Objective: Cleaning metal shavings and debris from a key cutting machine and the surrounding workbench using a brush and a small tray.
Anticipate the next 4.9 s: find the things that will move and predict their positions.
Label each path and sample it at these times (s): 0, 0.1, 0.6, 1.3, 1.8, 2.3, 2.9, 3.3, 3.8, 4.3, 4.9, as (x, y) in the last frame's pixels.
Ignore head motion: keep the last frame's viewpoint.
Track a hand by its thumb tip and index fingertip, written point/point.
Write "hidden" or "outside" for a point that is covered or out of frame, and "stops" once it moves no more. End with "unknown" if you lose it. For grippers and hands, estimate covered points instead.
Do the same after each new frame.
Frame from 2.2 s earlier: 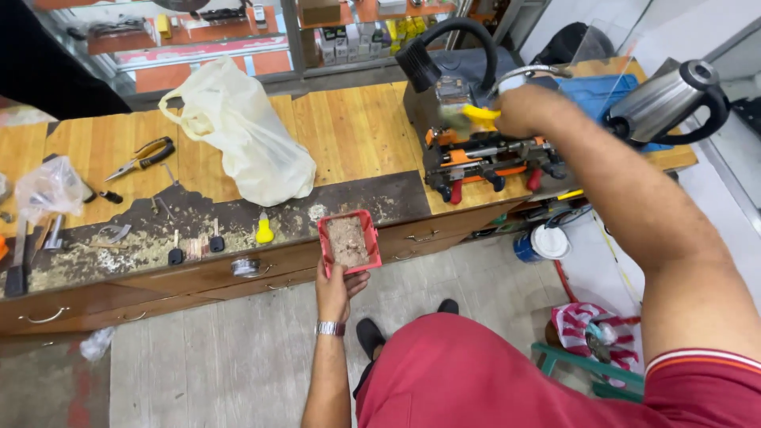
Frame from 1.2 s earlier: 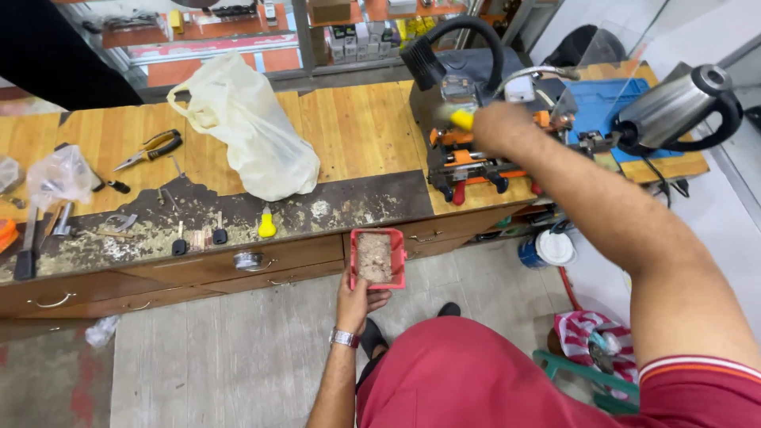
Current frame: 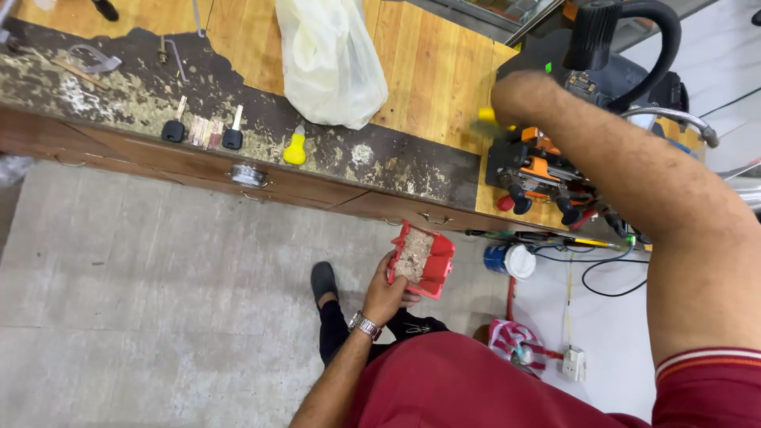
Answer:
small red plastic tray: (421, 258) (421, 256) (432, 255) (443, 238) (449, 241) (447, 239) (417, 231) (396, 228) (363, 222) (334, 218) (328, 214)
yellow-handled paintbrush: (487, 118) (492, 82) (499, 40) (475, 122) (490, 133) (488, 135) (446, 168) (425, 156) (393, 191) (384, 145) (365, 146)
left hand: (403, 278)/(394, 251) (402, 275)/(394, 248) (415, 272)/(406, 243) (434, 262)/(417, 236) (443, 262)/(423, 238) (439, 261)/(419, 238) (412, 257)/(390, 233) (387, 254)/(366, 229) (352, 248)/(331, 226) (326, 244)/(303, 222) (318, 239)/(302, 217)
right hand: (507, 122)/(512, 118) (513, 96)/(519, 91) (515, 58)/(527, 46) (487, 142)/(495, 143) (507, 152)/(516, 148) (504, 153)/(512, 155) (467, 189)/(472, 194) (454, 181)/(450, 178) (420, 202)/(421, 193) (418, 169)/(418, 173) (396, 168)/(396, 170)

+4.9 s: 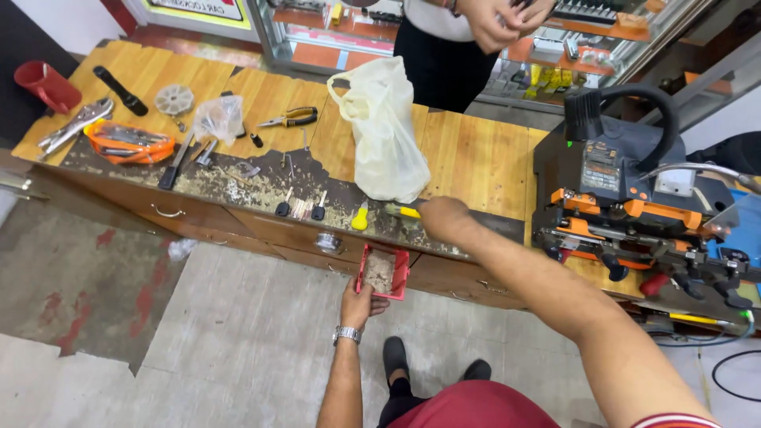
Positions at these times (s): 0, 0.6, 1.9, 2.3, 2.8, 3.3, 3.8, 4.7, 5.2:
small red plastic tray: (383, 271) (383, 273) (502, 216) (509, 214) stops
yellow-handled paintbrush: (405, 212) (424, 233) (558, 352) (570, 349) (565, 354) (515, 348) (508, 313) (461, 274) (459, 272)
bunch of keys with red charm: hidden (500, 88) (500, 88) (500, 88) (494, 88) (485, 80) (471, 102) (442, 140) (436, 152)
left hand: (372, 288)/(362, 273) (375, 290)/(359, 273) (496, 222)/(491, 219) (484, 158)/(456, 130) (494, 104)/(493, 75) (495, 80)/(496, 73) (473, 90)/(478, 100) (456, 148)/(460, 143) (446, 155)/(446, 155)
right hand: (430, 227)/(433, 230) (446, 254)/(440, 240) (566, 382)/(547, 383) (580, 377)/(565, 377) (556, 374)/(553, 367) (513, 367)/(504, 370) (513, 336)/(501, 343) (473, 301)/(469, 295) unknown

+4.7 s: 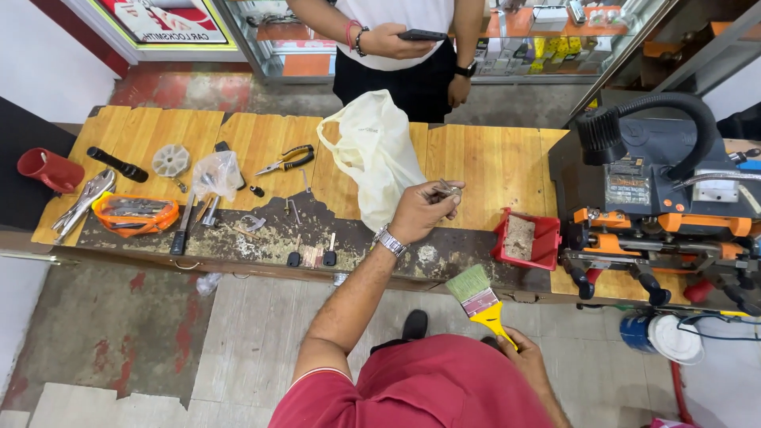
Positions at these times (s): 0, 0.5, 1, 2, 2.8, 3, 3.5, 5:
small red plastic tray: (528, 239) (528, 239) (528, 239) (528, 239) (528, 239) (528, 239) (528, 239) (603, 374)
yellow-handled paintbrush: (483, 306) (480, 302) (478, 299) (476, 296) (474, 290) (471, 291) (527, 298) (602, 377)
bunch of keys with red charm: (442, 195) (438, 210) (438, 209) (431, 203) (434, 204) (431, 202) (429, 230) (552, 330)
left hand: (459, 197)/(463, 189) (450, 207)/(450, 204) (448, 205)/(448, 208) (423, 197)/(442, 193) (429, 205)/(439, 199) (422, 203)/(432, 200) (415, 218)/(421, 229) (533, 333)/(517, 326)

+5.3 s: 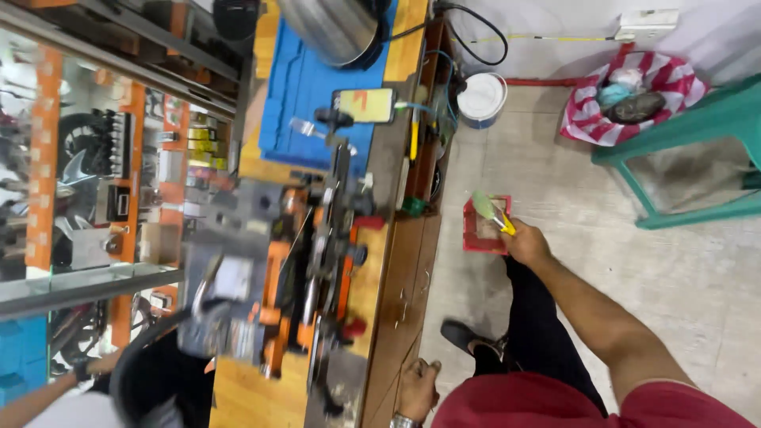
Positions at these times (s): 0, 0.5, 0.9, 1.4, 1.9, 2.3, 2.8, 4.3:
small red plastic tray: (486, 226) (438, 165) hidden hidden hidden hidden hidden hidden
yellow-handled paintbrush: (496, 215) (442, 156) (435, 148) (484, 158) (431, 89) (435, 71) hidden hidden
bunch of keys with red charm: (420, 367) hidden hidden hidden hidden hidden hidden (592, 374)
right hand: (502, 234)/(502, 226) (450, 166)/(453, 164) (433, 152)/(440, 150) (489, 173)/(486, 185) (429, 89)/(427, 93) (433, 80)/(436, 78) (459, 81)/(460, 73) (595, 380)/(587, 386)

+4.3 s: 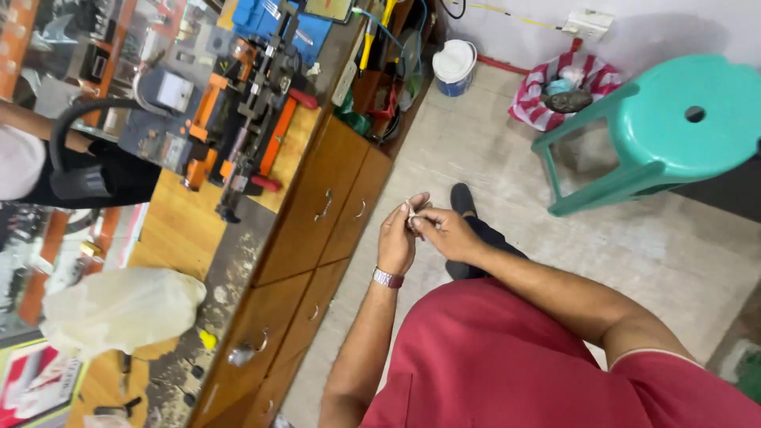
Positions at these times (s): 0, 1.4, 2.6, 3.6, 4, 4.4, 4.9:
bunch of keys with red charm: (413, 215) (484, 279) (249, 410) outside (232, 422) (249, 386) (208, 383)
left hand: (406, 206)/(421, 194) (450, 282)/(450, 272) outside outside (215, 418)/(207, 401) (238, 382)/(232, 369) (202, 386)/(203, 381)
right hand: (413, 220)/(409, 226) (477, 265)/(476, 272) (258, 389)/(250, 393) outside/(193, 423) (239, 413)/(232, 398) (247, 383)/(246, 372) (194, 375)/(200, 377)

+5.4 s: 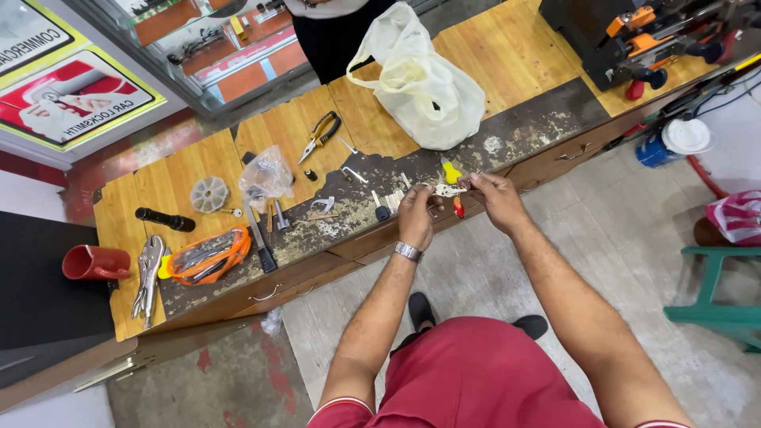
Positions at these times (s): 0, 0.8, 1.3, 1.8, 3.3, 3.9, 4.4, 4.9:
bunch of keys with red charm: (448, 193) (434, 190) (509, 202) outside outside outside outside outside
left hand: (431, 188)/(431, 191) (422, 190)/(422, 190) (495, 195)/(496, 195) outside outside outside outside outside
right hand: (471, 173)/(463, 172) (454, 183)/(445, 169) (544, 210)/(528, 198) outside outside unknown

